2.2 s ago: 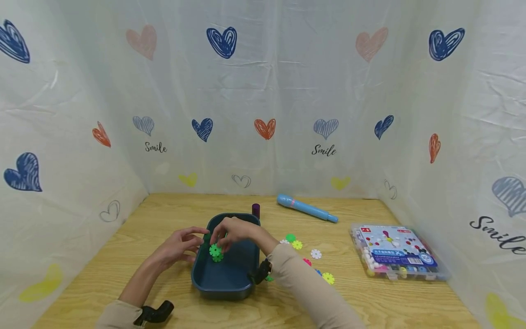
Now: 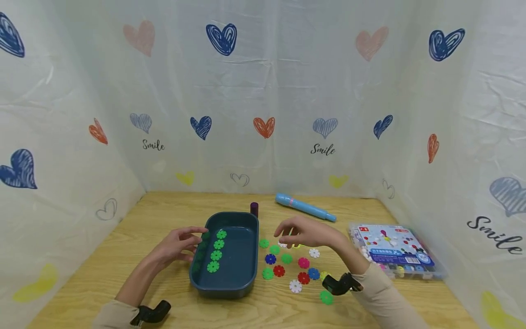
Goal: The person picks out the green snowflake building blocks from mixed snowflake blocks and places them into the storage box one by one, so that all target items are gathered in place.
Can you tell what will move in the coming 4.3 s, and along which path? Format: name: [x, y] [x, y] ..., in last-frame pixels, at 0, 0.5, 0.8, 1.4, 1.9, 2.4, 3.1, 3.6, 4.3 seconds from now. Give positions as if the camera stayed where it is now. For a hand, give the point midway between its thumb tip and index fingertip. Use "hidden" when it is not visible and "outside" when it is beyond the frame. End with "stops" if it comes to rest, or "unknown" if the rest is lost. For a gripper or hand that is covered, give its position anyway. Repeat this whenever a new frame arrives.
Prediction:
green snowflake block: [327, 298] [327, 298] [327, 298] [327, 298] [326, 295] [328, 294] [315, 266] [281, 252] [247, 247]
right hand: [275, 242] [319, 278] [326, 292] [323, 298] [324, 299] [326, 297] [313, 266] [278, 249] [241, 246]

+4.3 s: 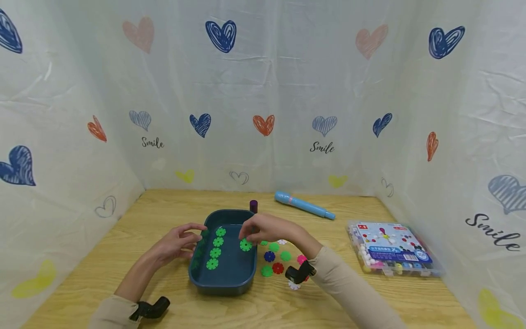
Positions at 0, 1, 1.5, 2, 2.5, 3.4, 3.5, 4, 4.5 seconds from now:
green snowflake block: [246, 245] [214, 255] [212, 268] [210, 274] stops
right hand: [241, 243] [208, 253] [205, 264] [205, 268] [222, 236] [278, 245] [281, 248] [284, 257] [284, 258]

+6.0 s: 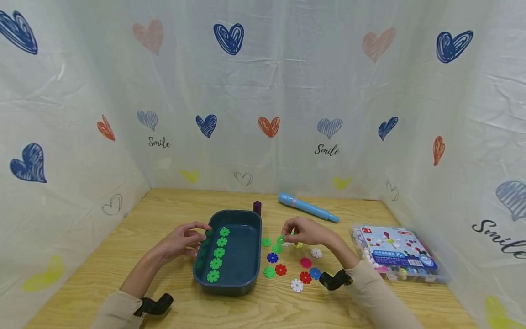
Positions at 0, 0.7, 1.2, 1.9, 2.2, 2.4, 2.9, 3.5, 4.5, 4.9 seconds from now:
green snowflake block: [280, 240] [256, 224] [246, 224] [242, 228] [240, 228] [240, 228] [240, 230] stops
right hand: [281, 242] [254, 224] [244, 222] [240, 226] [239, 226] [238, 226] [238, 228] [248, 214] [288, 238] [288, 240]

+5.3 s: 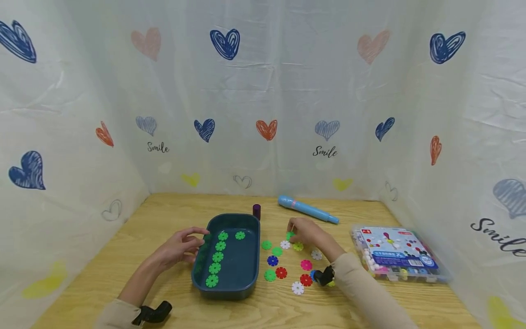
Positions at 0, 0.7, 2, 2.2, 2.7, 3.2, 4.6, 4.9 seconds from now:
green snowflake block: [290, 236] [293, 231] [260, 212] [253, 213] [242, 227] [239, 238] [240, 245] [240, 245]
right hand: [287, 239] [289, 229] [256, 211] [248, 210] [237, 224] [234, 235] [268, 234] [270, 243]

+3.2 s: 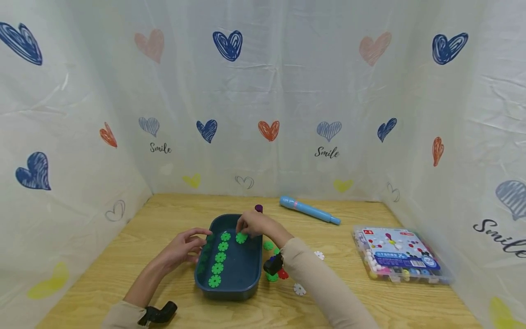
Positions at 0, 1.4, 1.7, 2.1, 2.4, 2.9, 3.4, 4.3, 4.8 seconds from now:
green snowflake block: [279, 252] [279, 252] [279, 252] [278, 251] [279, 250] [280, 250] [280, 244] [283, 227] [266, 218]
right hand: [236, 235] [270, 235] [272, 244] [274, 254] [276, 255] [276, 255] [276, 247] [278, 225] [261, 216]

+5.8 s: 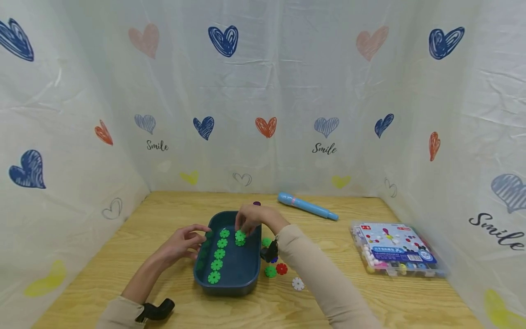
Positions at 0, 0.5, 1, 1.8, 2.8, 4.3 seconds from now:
green snowflake block: [240, 236] [236, 247] [234, 253] stops
green snowflake block: [270, 271] [270, 271] [270, 271] [270, 271] [270, 272] [273, 258]
right hand: [236, 233] [233, 244] [234, 237] [257, 251] [266, 275] [272, 260]

